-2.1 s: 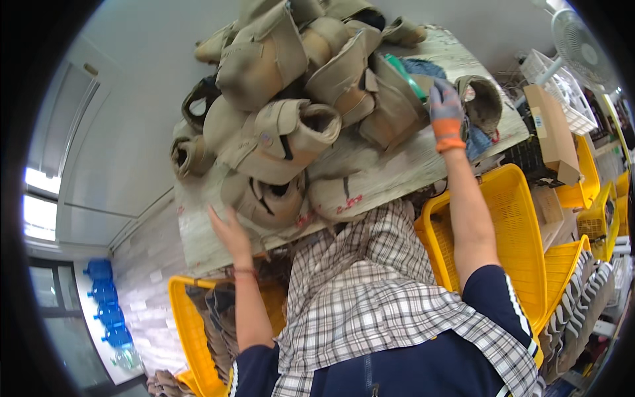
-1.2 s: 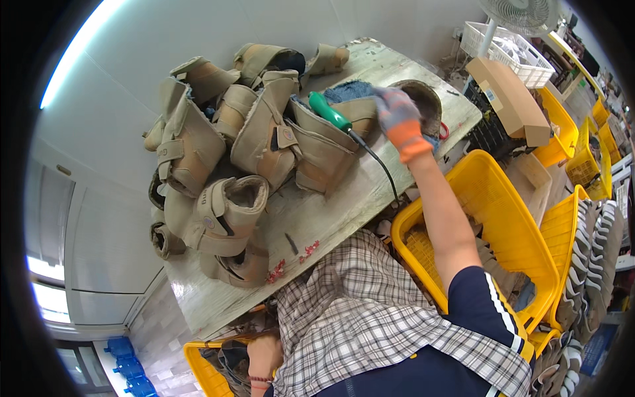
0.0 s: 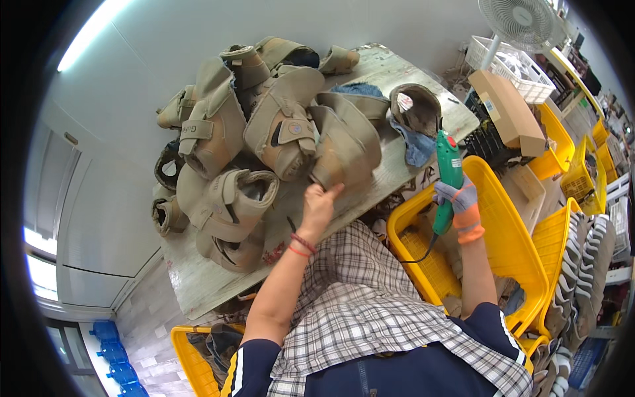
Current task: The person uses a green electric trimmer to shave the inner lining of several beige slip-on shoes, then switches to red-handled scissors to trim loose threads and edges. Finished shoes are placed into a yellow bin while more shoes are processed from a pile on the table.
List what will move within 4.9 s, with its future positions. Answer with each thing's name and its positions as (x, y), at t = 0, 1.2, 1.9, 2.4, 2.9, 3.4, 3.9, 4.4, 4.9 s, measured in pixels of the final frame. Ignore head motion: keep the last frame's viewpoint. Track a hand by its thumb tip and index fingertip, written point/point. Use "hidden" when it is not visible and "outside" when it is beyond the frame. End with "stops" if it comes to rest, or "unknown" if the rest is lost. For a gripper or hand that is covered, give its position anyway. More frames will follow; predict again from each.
green electric trimmer: (449, 179) (383, 184) (318, 263) (298, 277) (276, 307) (257, 327) (230, 318) (249, 290) (349, 199)
beige fur-lined shoe upper: (337, 154) (207, 215) (190, 225) (200, 240) (186, 269) (177, 279) (168, 270) (182, 246) (204, 132)
beige fur-lined shoe upper: (359, 134) (310, 228) stops
left hand: (345, 187)/(344, 183) (160, 251)/(160, 231) (141, 252)/(142, 237) (149, 260)/(153, 241) (134, 305)/(133, 284) (146, 332)/(139, 305) (191, 331)/(162, 312) (236, 291)/(227, 280) (218, 208)/(205, 189)
right hand: (438, 186)/(445, 177) (376, 189)/(386, 179) (336, 260)/(344, 223) (320, 275)/(318, 240) (302, 301)/(292, 265) (289, 320)/(267, 286) (271, 325)/(246, 277) (282, 305)/(272, 245) (358, 209)/(362, 186)

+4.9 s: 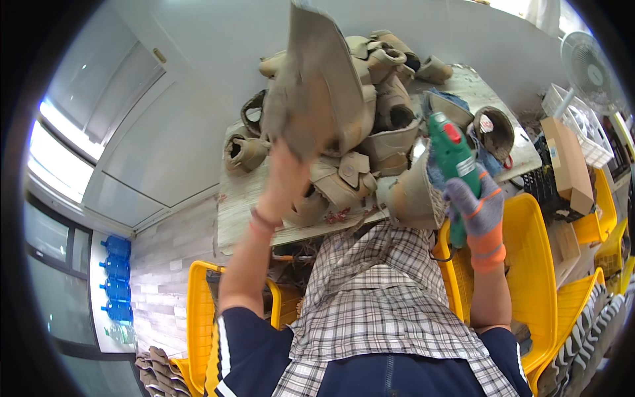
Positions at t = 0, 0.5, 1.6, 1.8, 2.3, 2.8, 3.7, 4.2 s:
green electric trimmer: (453, 164) (493, 226) (442, 201) (442, 205) (435, 209) (423, 211) (433, 183) (507, 188)
beige fur-lined shoe upper: (313, 84) (323, 65) stops
beige fur-lined shoe upper: (415, 194) (426, 189) (318, 169) (325, 169) (340, 169) (331, 147) (356, 129) (356, 6)
left hand: (312, 150)/(306, 129) (405, 215)/(403, 204) (265, 167)/(273, 159) (272, 166)/(280, 158) (288, 158)/(306, 148) (290, 177)/(293, 147) (359, 198)/(367, 191) (328, 51)/(328, 36)
right hand: (448, 183)/(451, 169) (491, 216)/(493, 218) (442, 227)/(467, 192) (442, 228)/(467, 195) (436, 234)/(464, 198) (419, 245)/(447, 204) (424, 216)/(442, 193) (502, 203)/(501, 203)

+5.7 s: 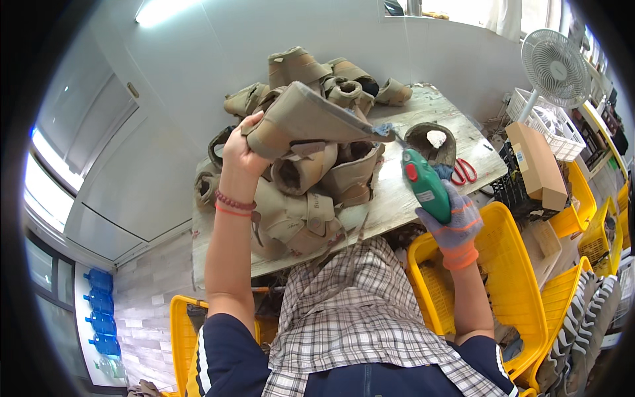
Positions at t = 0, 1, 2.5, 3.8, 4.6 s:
green electric trimmer: (426, 186) (388, 214) (392, 188) (485, 128) (391, 171)
beige fur-lined shoe upper: (308, 121) (303, 159) (318, 143) (382, 96) (270, 291)
left hand: (261, 111)/(274, 103) (257, 146)/(276, 132) (318, 217)/(321, 200) (360, 87)/(365, 83) (222, 293)/(234, 296)
right hand: (421, 209)/(448, 184) (394, 231)/(419, 196) (387, 213)/(396, 199) (471, 151)/(476, 149) (474, 172)/(483, 174)

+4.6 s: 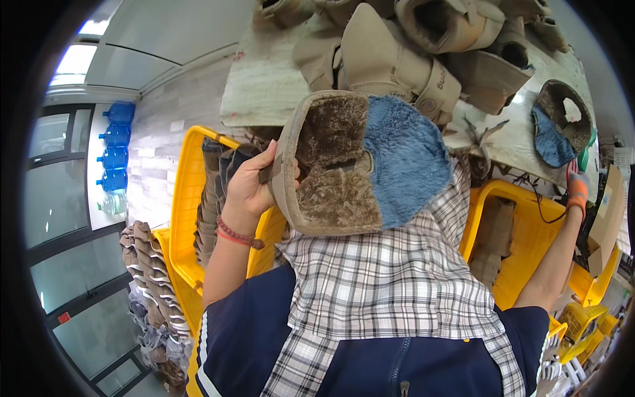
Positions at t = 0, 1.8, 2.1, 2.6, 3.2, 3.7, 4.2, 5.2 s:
red-handled scissors: (573, 166) (376, 168) (478, 144) (479, 115) (424, 157) (487, 179) (394, 158) (385, 188)
beige fur-lined shoe upper: (352, 164) (340, 174) (308, 156) (283, 75) (278, 82) stops
beige fur-lined shoe upper with strap: (397, 65) (397, 65) (397, 65) (405, 76) (475, 149) (376, 171) (372, 175) (364, 177)
left hand: (268, 140)/(286, 150) (270, 152)/(281, 165) (220, 155)/(233, 163) (236, 99)/(241, 97) (384, 158)/(400, 140) (311, 153)/(327, 151) (311, 158)/(325, 164) (307, 159)/(319, 173)
right hand: (571, 167)/(574, 175) (399, 186)/(407, 158) (461, 153)/(477, 135) (451, 110)/(458, 100) (446, 180)/(433, 167) (472, 183)/(483, 177) (410, 166)/(414, 148) (403, 204)/(418, 188)

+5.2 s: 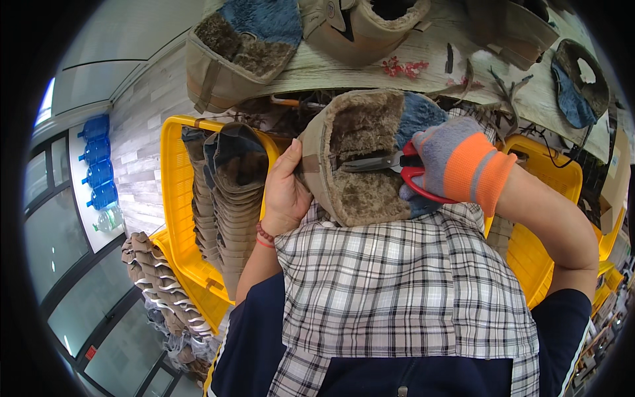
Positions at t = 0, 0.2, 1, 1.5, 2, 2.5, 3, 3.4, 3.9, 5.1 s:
red-handled scissors: (395, 163) (396, 162) (358, 127) (385, 89) (483, 15) (415, 17) (474, 53) (460, 31) (460, 32) outside
beige fur-lined shoe upper: (241, 52) (241, 52) (241, 52) (230, 166) (230, 130) (230, 27) (230, 27) (230, 27) (230, 27) (211, 63)
beige fur-lined shoe upper with strap: (369, 157) (370, 159) (312, 145) (316, 153) (256, 105) outside outside outside outside (254, 35)
beige shoe upper with black stripe: (365, 28) (365, 28) (365, 28) (365, 28) (365, 28) (365, 28) (404, 31) (402, 28) (401, 31) (294, 4)
left hand: (292, 137)/(309, 152) (293, 137)/(310, 151) (192, 121)/(207, 114) (205, 199)/(204, 157) (169, 175)/(176, 141) (207, 52)/(195, 57) (390, 40)/(361, 16) (391, 41)/(362, 17) (385, 39)/(357, 14) (214, 65)/(222, 49)
right hand: (418, 181)/(435, 158) (411, 184)/(432, 158) (340, 160)/(342, 123) (337, 144)/(331, 106) (411, 27)/(416, 1) (417, 42)/(427, 19) (486, 83)/(506, 55) (489, 51)/(497, 37) (489, 50)/(496, 30) outside

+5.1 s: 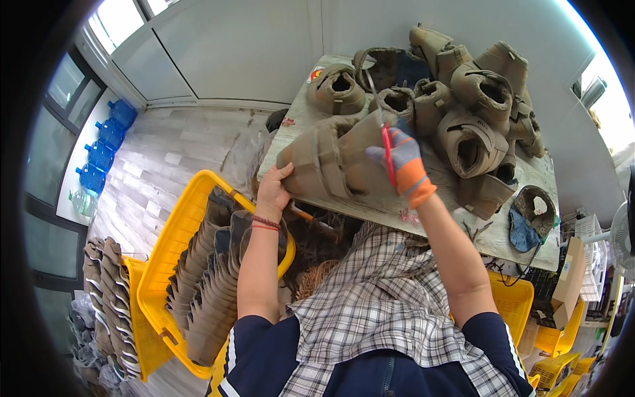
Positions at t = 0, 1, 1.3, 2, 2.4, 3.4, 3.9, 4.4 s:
red-handled scissors: (385, 137) (427, 119) (427, 107) (414, 105) (414, 105) (444, 96) (497, 125) (450, 185)
beige fur-lined shoe upper: (303, 164) (329, 151) stops
beige fur-lined shoe upper with strap: (329, 159) (349, 155) stops
beige shoe upper with black stripe: (367, 154) (386, 159) stops
beige fur-lined shoe upper: (395, 104) (395, 106) (395, 106) (396, 108) (397, 108) (398, 107) (363, 45) (464, 193)
left hand: (291, 162)/(298, 152) (379, 95)/(383, 79) (387, 84)/(390, 83) (386, 92)/(391, 88) (386, 93)/(391, 89) (387, 86)/(392, 84) (322, 58)/(332, 56) (274, 166)/(278, 162)
right hand: (367, 151)/(375, 140) (424, 128)/(445, 137) (438, 111)/(450, 116) (429, 105)/(439, 109) (428, 104)/(436, 107) (434, 108)/(468, 117) (464, 131)/(474, 121) (435, 197)/(442, 187)

